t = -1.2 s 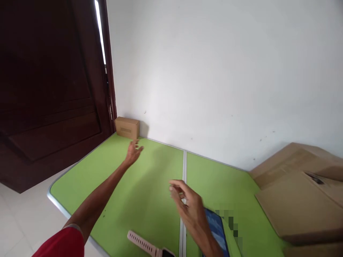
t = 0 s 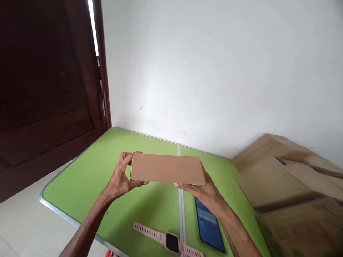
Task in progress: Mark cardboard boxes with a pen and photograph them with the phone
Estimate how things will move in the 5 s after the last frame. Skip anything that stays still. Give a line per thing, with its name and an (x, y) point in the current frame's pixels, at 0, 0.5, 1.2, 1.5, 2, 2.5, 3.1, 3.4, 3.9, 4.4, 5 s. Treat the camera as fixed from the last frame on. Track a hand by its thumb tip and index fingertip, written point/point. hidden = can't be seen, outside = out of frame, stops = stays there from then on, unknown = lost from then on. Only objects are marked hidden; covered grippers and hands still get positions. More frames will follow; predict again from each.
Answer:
small flat brown cardboard box: (167, 169) (200, 214) (175, 191) (198, 187) (211, 176) (205, 176) (197, 184) (173, 179) (179, 170) (221, 173) (201, 194)
left hand: (147, 180)/(141, 156) (171, 198)/(163, 178) unknown
right hand: (177, 183)/(180, 161) outside/(252, 198) (242, 235)/(210, 188) (238, 203)/(213, 185) (260, 204)/(235, 196) (250, 194)/(222, 183) (297, 217)/(231, 163) (234, 237)/(236, 170) (220, 218)/(223, 171) (254, 209)/(236, 183) (237, 213)/(240, 194)

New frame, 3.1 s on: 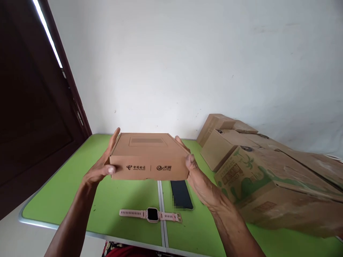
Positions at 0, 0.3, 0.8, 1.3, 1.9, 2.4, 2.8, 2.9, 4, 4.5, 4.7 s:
small flat brown cardboard box: (149, 156) (134, 158) (140, 152) (169, 147) (159, 165) (161, 166) (162, 163) (162, 164) (161, 177) (153, 174) (152, 172)
clear pen with black grip: hidden (197, 190) (197, 190) (197, 190) (197, 190) (197, 190) (197, 190) (197, 190) (197, 190) (197, 190) (194, 183)
left hand: (114, 167)/(120, 130) (96, 153)/(120, 139) (101, 142)/(129, 143) (92, 149)/(124, 140) (147, 156)/(142, 143) (148, 155)/(140, 142) (147, 154)/(140, 145) (146, 155)/(139, 145) (156, 173)/(146, 162) (145, 166)/(139, 160) (144, 165)/(138, 160)
right hand: (189, 154)/(172, 137) (166, 179)/(167, 140) (158, 170)/(161, 142) (183, 162)/(180, 151) (181, 170)/(189, 160) (157, 154)/(185, 148) (154, 155)/(183, 150) (153, 156)/(181, 152) (167, 161)/(182, 158) (200, 185)/(190, 183) (195, 177)/(193, 182)

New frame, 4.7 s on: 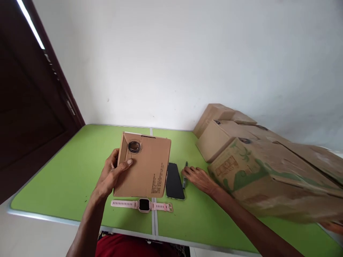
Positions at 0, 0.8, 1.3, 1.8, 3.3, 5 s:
small flat brown cardboard box: (143, 166) (153, 175) (153, 175) (155, 175) (134, 162) (152, 155)
clear pen with black grip: (185, 176) (170, 193) (168, 192) (196, 193) (183, 175) (182, 177)
smartphone: (174, 181) (174, 181) (174, 181) (174, 181) (174, 181) (129, 166)
left hand: (133, 159)/(129, 153) (144, 169)/(141, 158) (144, 168)/(141, 158) (144, 167)/(141, 157) (122, 158)/(121, 150) (122, 164)/(124, 155)
right hand: (188, 169)/(185, 173) (160, 171)/(155, 159) (156, 170)/(149, 163) (171, 170)/(165, 167) (191, 177)/(178, 169) (147, 160)/(122, 161)

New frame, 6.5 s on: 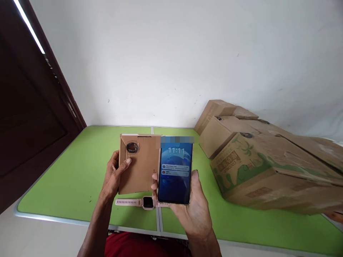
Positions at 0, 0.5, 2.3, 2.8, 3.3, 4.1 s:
small flat brown cardboard box: (140, 163) (141, 161) (152, 155) (168, 142) outside outside
smartphone: (175, 172) (184, 180) (188, 187) stops
left hand: (130, 159)/(127, 152) (131, 157)/(127, 151) (147, 182)/(131, 141) unknown
right hand: (193, 167)/(162, 169) (188, 176)/(181, 180) (147, 178)/(167, 160) (166, 177)/(185, 158) outside (290, 214)/(325, 232)

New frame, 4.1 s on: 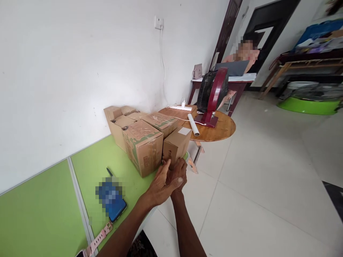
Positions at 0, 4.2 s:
green-printed coconut milk carton: (144, 146) (69, 204)
left hand: (182, 179)/(169, 159) outside/(10, 225)
right hand: (166, 161)/(177, 158) (101, 196)/(99, 178)

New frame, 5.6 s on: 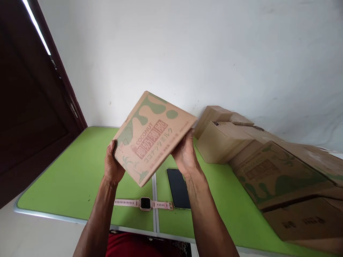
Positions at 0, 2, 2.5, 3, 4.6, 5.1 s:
green-printed coconut milk carton: (153, 138) (143, 160) (144, 176) (152, 177) (156, 171) (151, 175)
left hand: (115, 140)/(124, 140) (135, 160)/(126, 151) (144, 175)/(132, 157) (146, 144)/(149, 151) (153, 152)/(148, 142) (152, 156)/(148, 143)
right hand: (194, 127)/(171, 126) (162, 135)/(152, 138) (143, 146)/(153, 150) (154, 145)/(163, 153) unknown

